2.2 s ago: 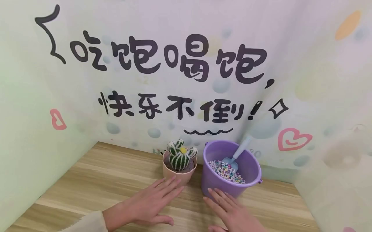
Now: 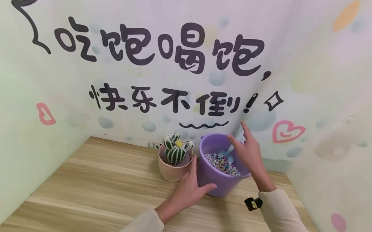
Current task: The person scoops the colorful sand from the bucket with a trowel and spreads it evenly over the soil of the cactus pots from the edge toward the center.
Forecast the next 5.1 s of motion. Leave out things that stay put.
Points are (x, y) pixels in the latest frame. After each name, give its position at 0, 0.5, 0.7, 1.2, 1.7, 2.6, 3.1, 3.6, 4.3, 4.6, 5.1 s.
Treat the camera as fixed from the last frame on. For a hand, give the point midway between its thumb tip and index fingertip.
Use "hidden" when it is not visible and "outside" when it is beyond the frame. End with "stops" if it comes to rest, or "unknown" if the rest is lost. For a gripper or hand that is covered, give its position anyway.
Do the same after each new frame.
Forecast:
left hand: (203, 168) (206, 166) (206, 165) (206, 164) (210, 163) stops
right hand: (235, 128) (243, 125) (244, 125) (243, 130) (242, 131) (237, 132) (236, 133) (237, 133) (239, 135) stops

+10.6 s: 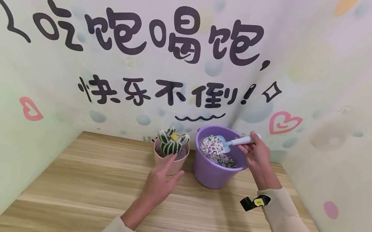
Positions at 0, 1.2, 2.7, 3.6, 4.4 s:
light blue trowel: (231, 143) (224, 155) (213, 172) (208, 174) (208, 172)
cactus in a pink pot: (171, 153) (172, 154) (168, 162) (166, 168) (166, 170)
left hand: (180, 163) (166, 151) (162, 159) (160, 166) (160, 167)
right hand: (251, 131) (246, 145) (236, 165) (230, 167) (228, 164)

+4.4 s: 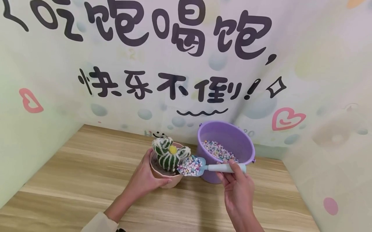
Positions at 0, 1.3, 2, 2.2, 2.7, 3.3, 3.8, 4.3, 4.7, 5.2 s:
light blue trowel: (210, 168) (213, 162) (213, 160) (213, 159) (211, 159) (210, 157) (208, 155) (208, 152) (208, 150) (208, 149)
right hand: (230, 160) (230, 153) (230, 152) (230, 152) (227, 151) (225, 148) (224, 147) (223, 144) (223, 142) (221, 141)

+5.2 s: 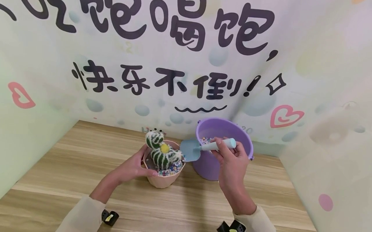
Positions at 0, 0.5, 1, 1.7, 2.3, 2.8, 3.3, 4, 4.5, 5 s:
light blue trowel: (207, 147) (205, 146) (204, 145) (214, 138) (229, 128) (235, 129) (235, 130) (231, 131) (231, 130) (228, 131)
right hand: (220, 139) (217, 139) (217, 138) (232, 128) (249, 118) (253, 118) (251, 119) (244, 119) (243, 119) (237, 120)

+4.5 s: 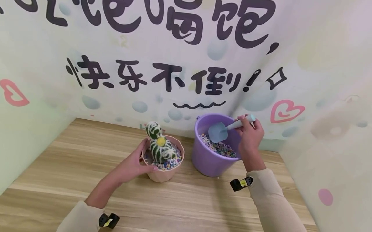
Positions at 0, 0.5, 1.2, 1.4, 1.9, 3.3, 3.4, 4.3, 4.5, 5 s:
light blue trowel: (230, 127) (227, 128) (225, 128) (226, 128) (224, 130) (226, 136) stops
right hand: (242, 115) (237, 116) (234, 117) (234, 118) (234, 119) (237, 120) stops

